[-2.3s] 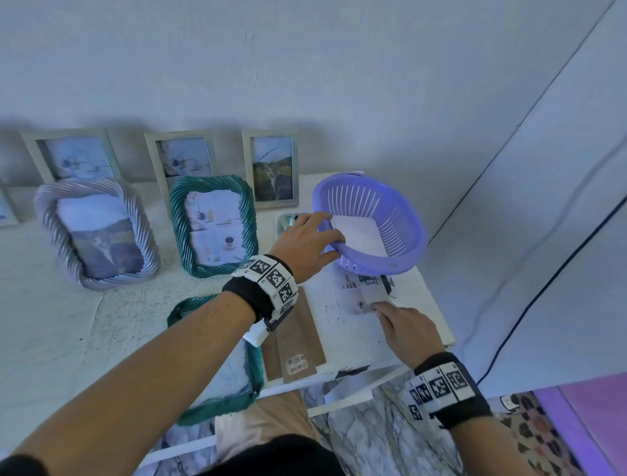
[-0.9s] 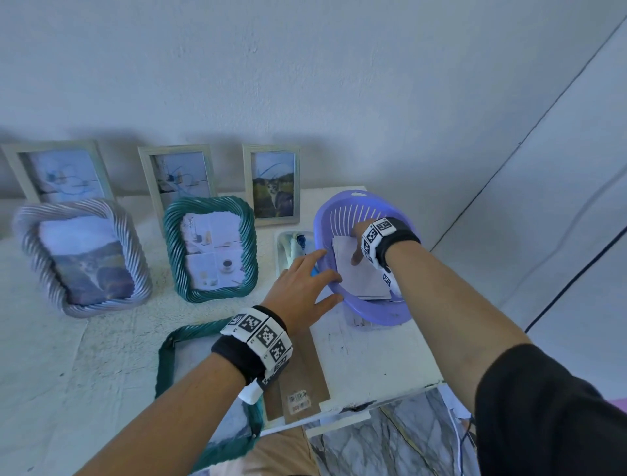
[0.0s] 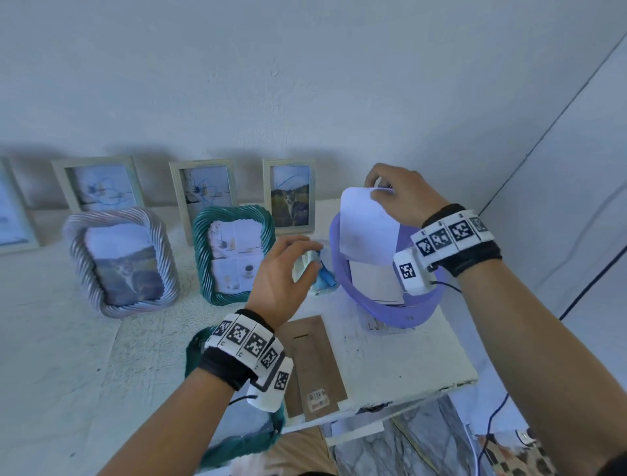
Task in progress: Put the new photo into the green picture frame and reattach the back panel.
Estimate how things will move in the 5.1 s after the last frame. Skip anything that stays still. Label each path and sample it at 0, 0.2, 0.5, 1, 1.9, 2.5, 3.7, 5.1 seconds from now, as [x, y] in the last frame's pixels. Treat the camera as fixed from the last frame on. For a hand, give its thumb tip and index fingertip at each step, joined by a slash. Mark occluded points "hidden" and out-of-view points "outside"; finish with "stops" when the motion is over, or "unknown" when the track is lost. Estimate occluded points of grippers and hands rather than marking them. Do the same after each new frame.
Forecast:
new photo with rounded corners: [369, 226] [338, 252] [270, 298] [232, 377] [229, 390] [228, 392] hidden hidden
brown cardboard back panel: [310, 367] [310, 367] [310, 367] [310, 367] [310, 367] [310, 367] [232, 395] [232, 399]
left hand: [314, 262]/[319, 248] [295, 252]/[297, 234] [233, 302]/[237, 300] [201, 381]/[202, 376] [202, 392]/[196, 370] [196, 386]/[193, 372] [193, 392]/[193, 378] [212, 402]/[215, 379]
right hand: [379, 193]/[371, 193] [350, 210]/[345, 208] [297, 272]/[296, 255] [262, 373]/[278, 374] [258, 381]/[270, 374] [261, 365]/[275, 361] [219, 384]/[255, 350] [279, 378]/[277, 377]

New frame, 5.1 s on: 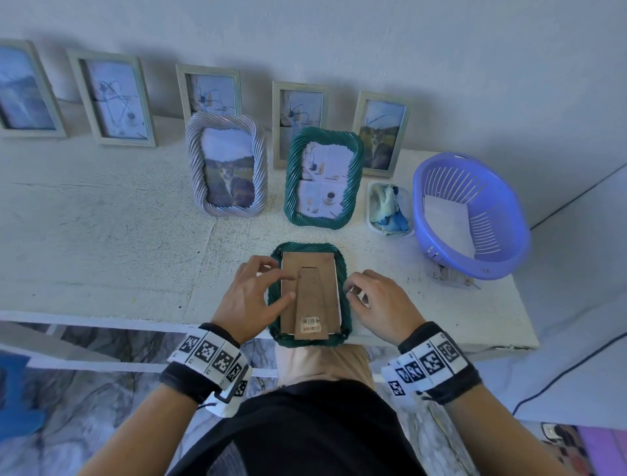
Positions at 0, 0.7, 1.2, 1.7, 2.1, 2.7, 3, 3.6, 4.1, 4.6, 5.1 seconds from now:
left hand: [292, 295]/[293, 280] [311, 323]/[315, 304] [313, 323]/[315, 305] [313, 323]/[315, 305] [312, 323]/[314, 305] [306, 309]/[312, 299] [270, 316]/[272, 316] [267, 338]/[273, 331] [267, 340]/[277, 334] [268, 332]/[276, 330] [321, 298]/[317, 277]
right hand: [349, 293]/[346, 292] [346, 337]/[336, 338] [338, 340]/[351, 337] [339, 339]/[351, 338] [340, 335]/[346, 336] [339, 320]/[343, 323] [308, 350]/[303, 312] [307, 349]/[300, 312] [306, 349]/[299, 312] [306, 350]/[297, 310] [335, 275]/[341, 258]

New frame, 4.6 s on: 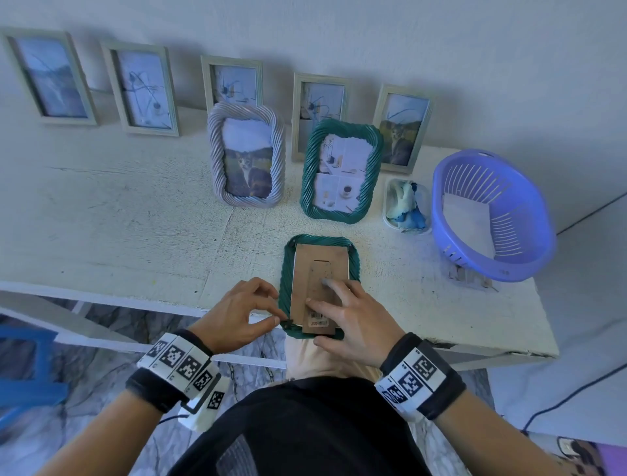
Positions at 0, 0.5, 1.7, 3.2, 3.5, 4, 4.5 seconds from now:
green twisted picture frame: [319, 287] [319, 287] [319, 287] [319, 287] [319, 288] [376, 271] [335, 280]
new photo with rounded corners: hidden hidden hidden hidden hidden [373, 270] [334, 278]
left hand: [278, 320]/[286, 319] [333, 289]/[330, 270] [328, 292]/[329, 269] [297, 259]/[295, 246] [284, 265]/[282, 248] [342, 247]/[348, 240] [304, 281]/[301, 257]
right hand: [316, 340]/[308, 301] [348, 268]/[355, 252] [362, 269]/[349, 247] [329, 288]/[332, 258] [326, 288]/[333, 264] [396, 248]/[388, 244] [365, 265]/[371, 272]

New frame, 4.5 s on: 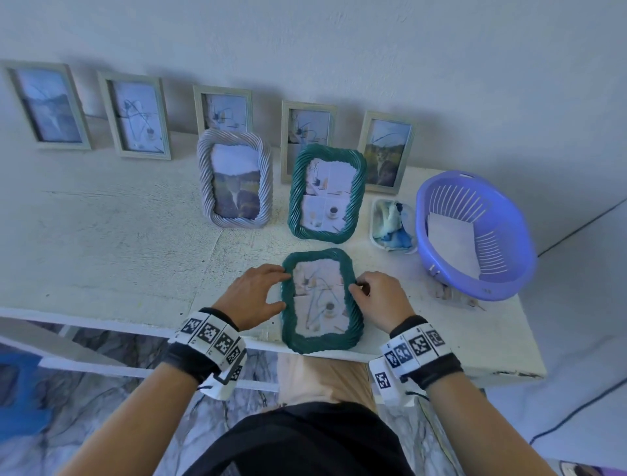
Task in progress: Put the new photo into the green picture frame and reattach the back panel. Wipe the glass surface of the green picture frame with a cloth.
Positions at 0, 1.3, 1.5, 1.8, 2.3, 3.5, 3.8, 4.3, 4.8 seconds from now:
new photo with rounded corners: [320, 298] [308, 290] stops
blue and pale green cloth: [393, 226] [373, 242] [335, 258] [321, 265] [308, 280] [312, 274] [318, 272] [324, 278] [324, 282]
left hand: [289, 303]/[288, 277] [294, 298]/[292, 267] [295, 308]/[295, 262] [292, 317]/[297, 264] [292, 319]/[299, 268] stops
right hand: [351, 285]/[358, 292] [371, 253]/[368, 235] [340, 276]/[329, 253] [322, 285]/[319, 267] [312, 285]/[311, 280] [320, 277]/[319, 279] [326, 271]/[326, 275] [334, 275]/[331, 278] [335, 278]/[330, 279]

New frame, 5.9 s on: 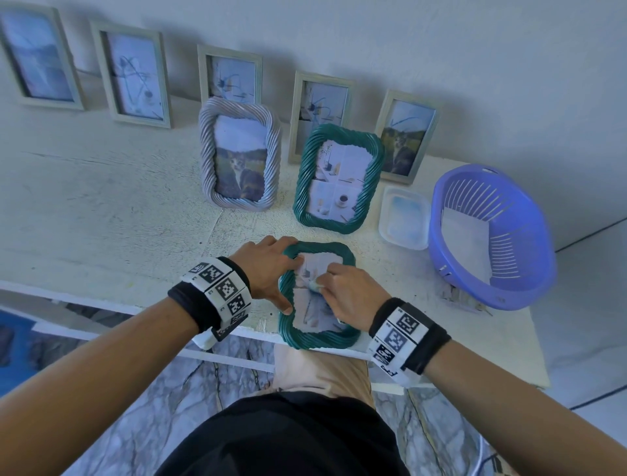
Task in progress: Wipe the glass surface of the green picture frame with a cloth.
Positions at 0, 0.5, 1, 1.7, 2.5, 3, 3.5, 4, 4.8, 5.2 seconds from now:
blue and pale green cloth: [317, 286] [311, 296] [304, 309] [308, 318] [300, 294] [325, 262] [327, 258] [334, 326] [386, 249] [406, 219]
left hand: [293, 313]/[300, 262] [294, 312]/[301, 261] [293, 312]/[302, 261] [293, 311]/[301, 260] [291, 313]/[301, 261] [293, 312]/[300, 261] [292, 312]/[299, 261] [293, 312]/[301, 260] [292, 310]/[303, 251] [295, 305]/[293, 249]
right hand: [328, 288]/[324, 290] [323, 300]/[316, 302] [312, 308]/[311, 314] [322, 314]/[318, 315] [309, 298]/[306, 299] [334, 259]/[338, 267] [335, 253]/[341, 263] [332, 320]/[335, 326] [395, 212]/[405, 200] [357, 254]/[363, 239]

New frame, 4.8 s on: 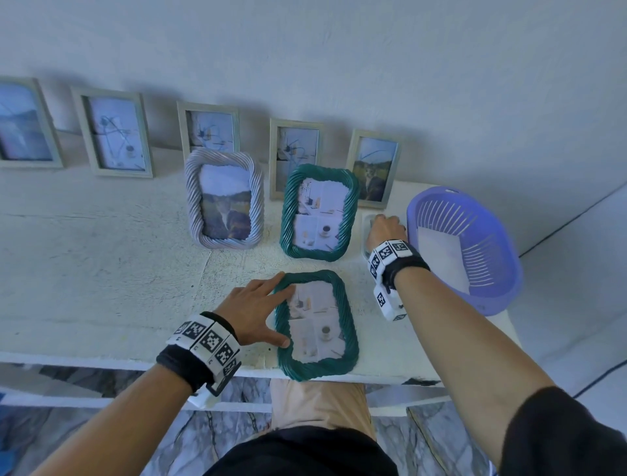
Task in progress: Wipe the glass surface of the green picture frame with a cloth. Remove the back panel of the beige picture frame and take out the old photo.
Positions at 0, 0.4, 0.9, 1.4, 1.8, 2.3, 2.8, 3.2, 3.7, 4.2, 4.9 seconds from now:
green twisted picture frame: [315, 325] [317, 325] [313, 316] [296, 290] [290, 275] [315, 260] [296, 265] [167, 229] [95, 188] [90, 187] [93, 173]
new photo with rounded corners: [315, 322] [315, 322] [312, 314] [298, 293] [286, 274] [313, 258] [295, 264] [165, 227] [90, 187] [87, 188] [95, 175]
brown cardboard back panel: hidden hidden hidden [303, 299] [313, 280] hidden hidden hidden hidden hidden hidden
blue and pale green cloth: [371, 271] [385, 241] [385, 241] [385, 241] [385, 241] [385, 241] [385, 241] [385, 241] [385, 241] [385, 241] hidden
left hand: [291, 342]/[294, 283] [293, 337]/[284, 281] [317, 302]/[290, 273] [309, 262]/[299, 249] [310, 258]/[282, 232] [258, 228]/[285, 246] [252, 225]/[279, 239] [102, 180]/[147, 210] [42, 141]/[93, 178] [52, 161]/[94, 187] [250, 179]/[250, 193]
right hand: [375, 236]/[382, 224] [346, 279]/[349, 264] [334, 289]/[326, 295] [301, 297]/[306, 274] [326, 274]/[316, 273] [359, 230]/[329, 252] [336, 236]/[315, 252] [226, 224]/[215, 211] [150, 195]/[154, 173] [148, 202]/[157, 179] [305, 189]/[297, 180]

